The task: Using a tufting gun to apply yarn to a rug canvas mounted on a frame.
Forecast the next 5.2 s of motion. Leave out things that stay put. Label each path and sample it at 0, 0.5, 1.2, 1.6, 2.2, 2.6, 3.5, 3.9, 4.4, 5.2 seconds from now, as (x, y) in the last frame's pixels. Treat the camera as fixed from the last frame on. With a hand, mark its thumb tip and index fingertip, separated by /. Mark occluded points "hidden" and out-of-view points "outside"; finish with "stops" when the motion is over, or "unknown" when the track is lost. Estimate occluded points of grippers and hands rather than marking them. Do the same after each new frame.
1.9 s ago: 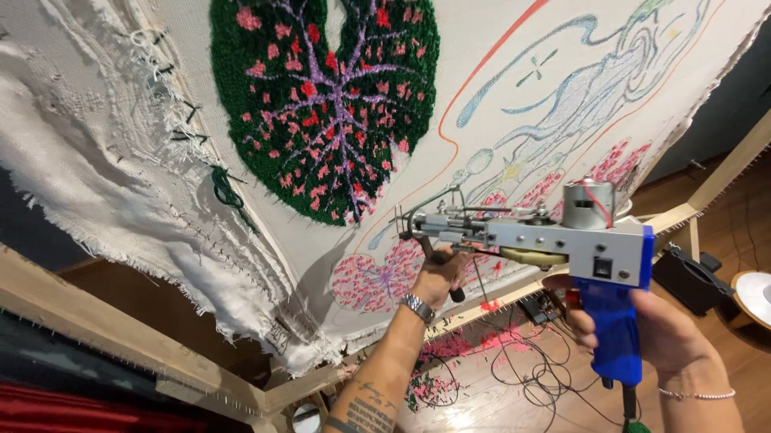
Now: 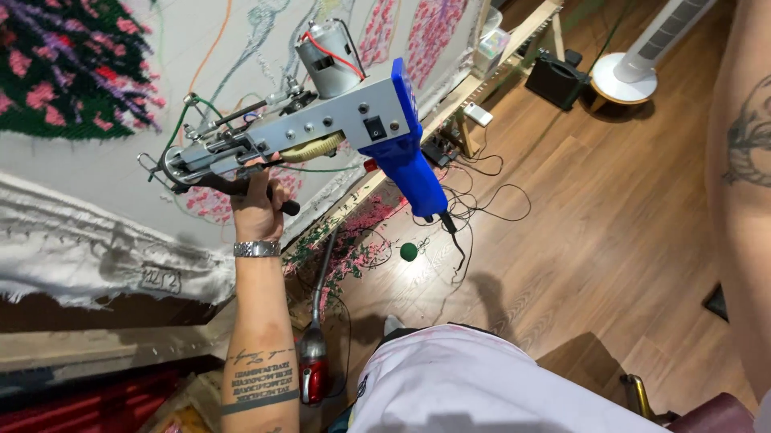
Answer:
silver and blue tufting gun: (325, 124) (319, 109) (371, 71) (384, 81) (366, 73) (329, 68) (322, 76) (309, 82) (268, 109) (306, 108)
left hand: (260, 166)/(260, 161) (260, 161)/(258, 156) (295, 133)/(297, 131) (307, 129)/(305, 127) (291, 105)/(289, 101) (241, 80)/(244, 85) (236, 86)/(244, 96) (226, 84)/(238, 95) (204, 88)/(213, 96) (213, 94)/(220, 102)

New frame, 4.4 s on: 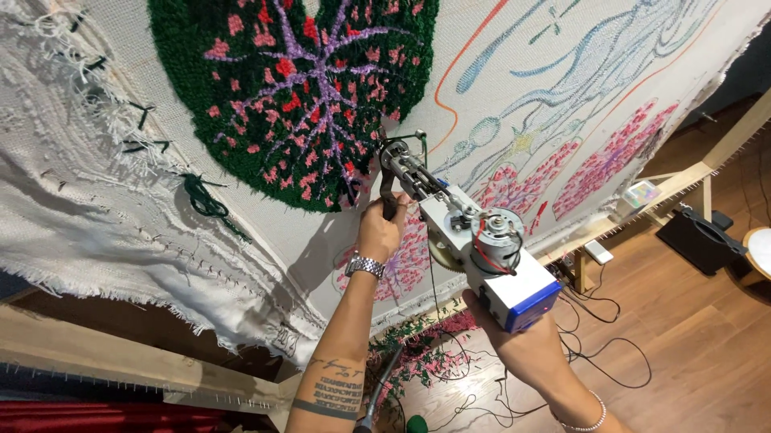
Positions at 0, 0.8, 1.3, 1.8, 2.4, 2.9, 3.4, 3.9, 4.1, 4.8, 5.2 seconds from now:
silver and blue tufting gun: (472, 241) (508, 251) (499, 245) (511, 256) (509, 258) (508, 256) (486, 246) (477, 236) (476, 234) (479, 231) (517, 238)
left hand: (407, 196)/(406, 200) (421, 209)/(417, 212) (418, 205)/(413, 207) (422, 213)/(416, 217) (421, 213)/(418, 215) (420, 211)/(418, 212) (405, 202)/(404, 201) (394, 194)/(388, 195) (393, 193)/(390, 190) (394, 190)/(389, 189) (424, 206)/(422, 194)
right hand: (469, 301)/(478, 283) (512, 312)/(515, 309) (498, 312)/(495, 290) (514, 318)/(516, 317) (513, 322)/(515, 315) (510, 321)/(511, 315) (485, 307)/(484, 286) (476, 297)/(477, 281) (477, 298)/(479, 278) (481, 298)/(482, 284) (523, 305)/(521, 292)

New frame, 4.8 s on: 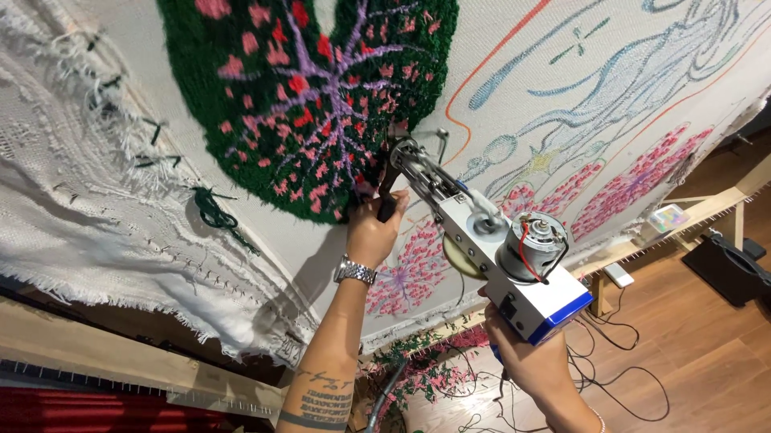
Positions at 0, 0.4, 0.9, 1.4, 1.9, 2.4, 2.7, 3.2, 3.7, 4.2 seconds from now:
silver and blue tufting gun: (490, 248) (529, 258) (572, 273) (571, 273) (557, 270) (554, 268) (535, 257) (487, 253) (532, 264) (546, 266)
left hand: (406, 201)/(402, 199) (436, 218)/(435, 206) (472, 235)/(477, 234) (472, 246)/(470, 250) (467, 252)/(461, 257) (471, 248)/(466, 247) (461, 232)/(460, 229) (434, 215)/(431, 215) (449, 227)/(441, 223) (459, 231)/(449, 227)
right hand: (489, 317)/(491, 302) (531, 327)/(530, 314) (576, 347)/(577, 336) (574, 345)/(571, 336) (561, 342)/(559, 333) (559, 337)/(552, 319) (538, 323)/(534, 307) (487, 321)/(494, 307) (532, 334)/(532, 322) (548, 337)/(545, 318)

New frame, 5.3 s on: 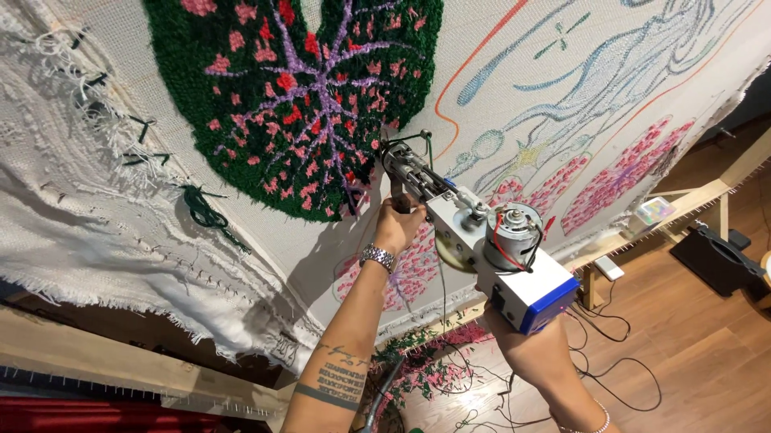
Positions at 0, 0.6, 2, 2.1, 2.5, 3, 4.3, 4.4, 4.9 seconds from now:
silver and blue tufting gun: (484, 241) (498, 242) (546, 260) (544, 259) (529, 247) (506, 237) (522, 237) (534, 245) (577, 265)
left hand: (422, 210)/(413, 202) (428, 206)/(417, 204) (459, 238)/(452, 237) (458, 237)/(453, 236) (455, 225)/(449, 220) (439, 206)/(429, 200) (448, 202)/(443, 198) (455, 208)/(452, 205) (474, 230)/(475, 230)
right hand: (489, 311)/(492, 290) (498, 311)/(502, 305) (551, 333)/(543, 312) (549, 332)/(536, 303) (534, 317)/(532, 302) (504, 307)/(508, 295) (524, 307)/(521, 289) (539, 317)/(540, 298) (585, 339)/(582, 322)

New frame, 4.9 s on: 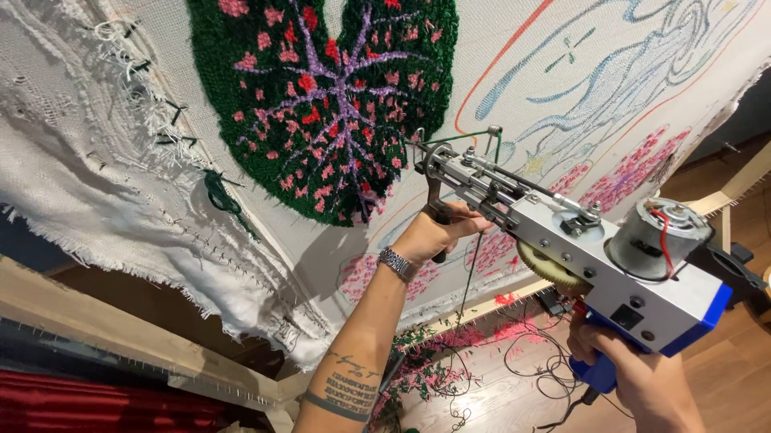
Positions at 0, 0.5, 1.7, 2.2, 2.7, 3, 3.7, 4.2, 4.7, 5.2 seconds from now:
silver and blue tufting gun: (581, 259) (552, 241) (501, 217) (504, 214) (518, 213) (524, 216) (592, 241) (561, 246) (548, 239) (500, 232)
left hand: (482, 224)/(482, 224) (472, 227)/(468, 227) (441, 193)/(434, 196) (441, 186)/(437, 189) (445, 187)/(442, 182) (453, 194)/(449, 195) (489, 219)/(487, 216) (476, 238)/(466, 242) (474, 235)/(466, 236) (442, 209)/(442, 208)
right hand: (587, 329)/(584, 313) (563, 310)/(560, 293) (514, 284)/(517, 272) (516, 280)/(515, 264) (522, 281)/(522, 260) (532, 288)/(533, 273) (603, 314)/(590, 288) (573, 314)/(561, 288) (562, 304)/(557, 291) (512, 298)/(521, 277)

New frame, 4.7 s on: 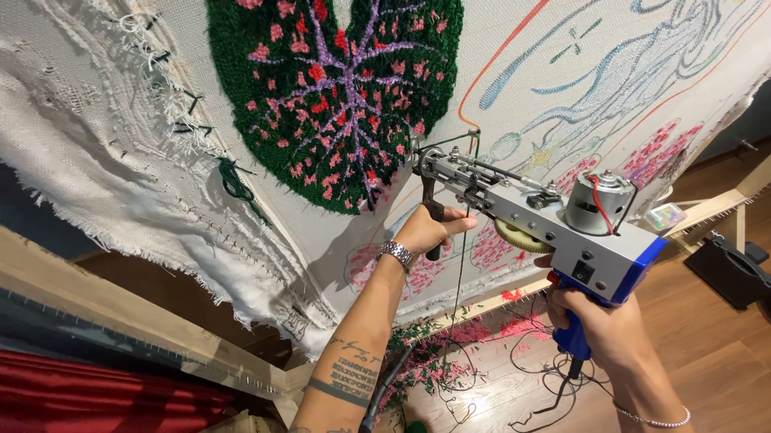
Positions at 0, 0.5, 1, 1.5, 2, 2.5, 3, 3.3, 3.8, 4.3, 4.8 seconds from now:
silver and blue tufting gun: (548, 226) (501, 220) (500, 219) (509, 222) (513, 221) (516, 220) (537, 223) (565, 234) (565, 243) (557, 243) (553, 241)
left hand: (475, 223)/(468, 224) (445, 199)/(446, 198) (441, 196)/(436, 191) (447, 190)/(440, 185) (448, 190)/(444, 189) (451, 186)/(446, 179) (461, 193)/(458, 193) (475, 202)/(479, 210) (482, 225)/(481, 223) stops
right hand: (559, 290)/(555, 277) (510, 283)/(519, 263) (500, 284)/(505, 270) (506, 284)/(506, 270) (509, 285)/(509, 267) (511, 280)/(509, 268) (536, 289)/(535, 271) (569, 305)/(564, 283) (571, 314)/(566, 295) (564, 307)/(558, 291) (560, 305)/(555, 291)

